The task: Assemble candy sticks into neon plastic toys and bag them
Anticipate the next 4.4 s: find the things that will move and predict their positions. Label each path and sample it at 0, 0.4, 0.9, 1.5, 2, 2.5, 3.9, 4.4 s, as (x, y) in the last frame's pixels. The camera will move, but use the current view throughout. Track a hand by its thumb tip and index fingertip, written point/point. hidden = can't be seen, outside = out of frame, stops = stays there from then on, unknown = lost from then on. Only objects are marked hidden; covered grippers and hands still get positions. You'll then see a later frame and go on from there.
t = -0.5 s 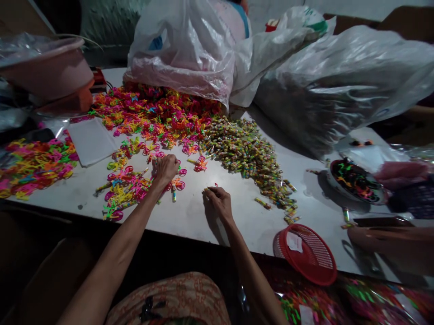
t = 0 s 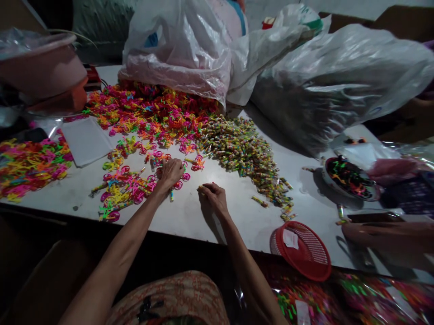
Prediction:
green and pink plastic toy bicycle: (184, 172) (191, 188) (189, 197) (153, 187) hidden hidden hidden hidden
wrapped candy stick: (201, 189) (199, 188) (193, 198) hidden hidden hidden hidden hidden
orange and pink plastic toy bicycle: (197, 163) (197, 163) (197, 163) (197, 163) (197, 163) (193, 179) (211, 183) (211, 183)
wrapped candy stick: hidden hidden hidden hidden (234, 195) (221, 193) (222, 197) (218, 193)
pink-wheeled plastic toy bicycle: hidden hidden hidden hidden hidden hidden (191, 165) (191, 192)
left hand: (181, 169)/(183, 171) (190, 186)/(186, 183) (186, 198)/(180, 190) (155, 188)/(156, 186) (162, 165)/(165, 170) (186, 176)/(190, 170) (191, 167)/(190, 168) (196, 194)/(191, 190)
right hand: (201, 187)/(201, 188) (200, 183)/(199, 184) (195, 196)/(194, 195) (228, 199)/(227, 189) (236, 196)/(234, 196) (224, 194)/(224, 196) (219, 200)/(222, 194) (221, 189)/(224, 190)

